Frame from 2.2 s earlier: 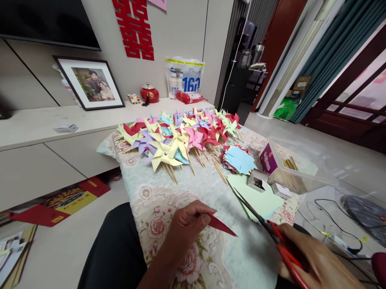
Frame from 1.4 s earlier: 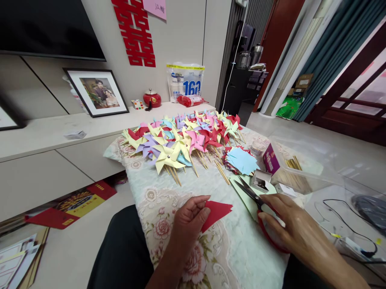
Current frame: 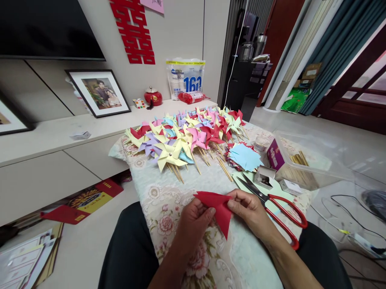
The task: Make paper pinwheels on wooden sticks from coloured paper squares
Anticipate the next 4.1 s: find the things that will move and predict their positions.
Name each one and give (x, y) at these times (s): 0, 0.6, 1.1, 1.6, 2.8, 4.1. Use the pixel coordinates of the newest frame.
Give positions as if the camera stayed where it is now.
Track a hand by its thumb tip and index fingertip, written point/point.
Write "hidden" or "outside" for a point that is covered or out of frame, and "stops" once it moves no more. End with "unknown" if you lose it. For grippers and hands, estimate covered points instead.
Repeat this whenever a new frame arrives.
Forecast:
red paper square: (220, 209) (222, 218) (223, 223) (223, 224) (226, 213) (221, 214)
left hand: (218, 209)/(217, 204) (218, 210)/(219, 198) (218, 214)/(219, 198) (217, 213)/(218, 195) (222, 233)/(217, 193) (216, 205)/(212, 194)
right hand: (227, 200)/(224, 203) (230, 202)/(224, 206) (229, 206)/(221, 202) (227, 212)/(220, 201) (236, 213)/(225, 188) (229, 203)/(226, 186)

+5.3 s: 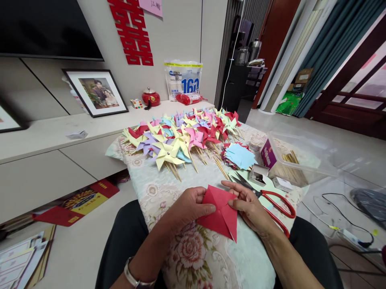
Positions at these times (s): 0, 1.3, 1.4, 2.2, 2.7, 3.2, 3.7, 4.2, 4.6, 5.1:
red paper square: (219, 210) (219, 195) (218, 189) (222, 207) (217, 188) (216, 183) (213, 181) (214, 179) (227, 186) (233, 189)
left hand: (220, 209)/(220, 197) (218, 187)/(212, 181) (216, 183)/(208, 178) (227, 202)/(229, 199) (222, 186)/(220, 184) (218, 181)/(215, 180) (212, 179)/(212, 181) (217, 179)/(215, 174) (216, 184)/(206, 175) (236, 202)/(232, 182)
right hand: (228, 202)/(222, 184) (232, 193)/(225, 179) (233, 192)/(227, 177) (227, 201)/(224, 181) (240, 187)/(244, 173) (229, 194)/(225, 193) (229, 192)/(226, 195) (228, 191)/(225, 194) (234, 188)/(235, 189) (239, 188)/(235, 188)

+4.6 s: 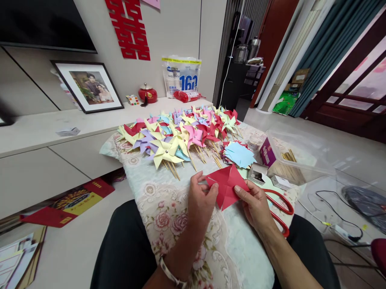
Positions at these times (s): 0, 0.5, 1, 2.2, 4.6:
red paper square: (227, 185) (233, 188) (217, 186) (215, 183) (218, 185)
left hand: (216, 183)/(206, 173) (236, 201)/(232, 181) (221, 186)/(221, 184) (217, 185)/(216, 186) unknown
right hand: (235, 187)/(235, 188) (240, 187)/(235, 188) (233, 194)/(227, 189) (224, 198)/(218, 200) (227, 195)/(227, 203)

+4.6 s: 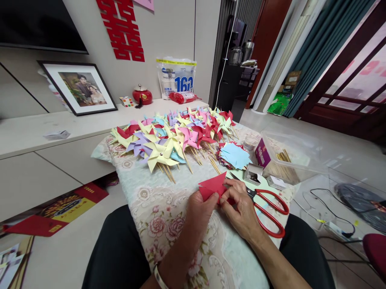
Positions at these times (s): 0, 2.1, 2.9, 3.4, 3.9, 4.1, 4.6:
red paper square: (214, 187) (208, 238) (209, 233) (208, 233) (201, 224) (202, 223) (205, 226)
right hand: (223, 197)/(223, 205) (209, 245)/(203, 194) (211, 238)/(210, 189) (210, 235)/(210, 190) (225, 247)/(214, 234) (224, 255)/(209, 252) (220, 249)/(214, 258)

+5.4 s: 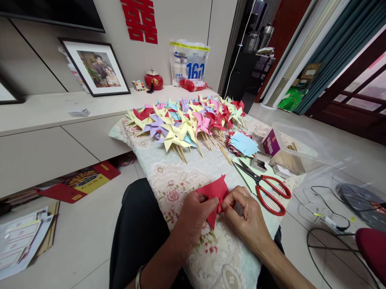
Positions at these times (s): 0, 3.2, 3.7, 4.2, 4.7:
red paper square: (215, 197) (223, 211) (223, 201) (222, 204) (215, 196)
left hand: (221, 202)/(221, 206) (216, 212)/(218, 205) (219, 203)/(225, 198) (232, 204)/(233, 201) (220, 194)/(213, 200)
right hand: (226, 203)/(225, 214) (229, 212)/(214, 175) (228, 204)/(228, 170) (224, 204)/(227, 171) (238, 217)/(227, 206)

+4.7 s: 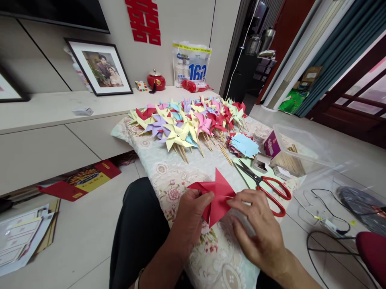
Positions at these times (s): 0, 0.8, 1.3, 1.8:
left hand: (221, 194)/(214, 199) (224, 199)/(220, 207) (223, 202)/(219, 208) (224, 200)/(224, 202)
right hand: (239, 216)/(228, 205) (231, 209)/(228, 219) (229, 206)/(228, 215) (228, 208)/(227, 216)

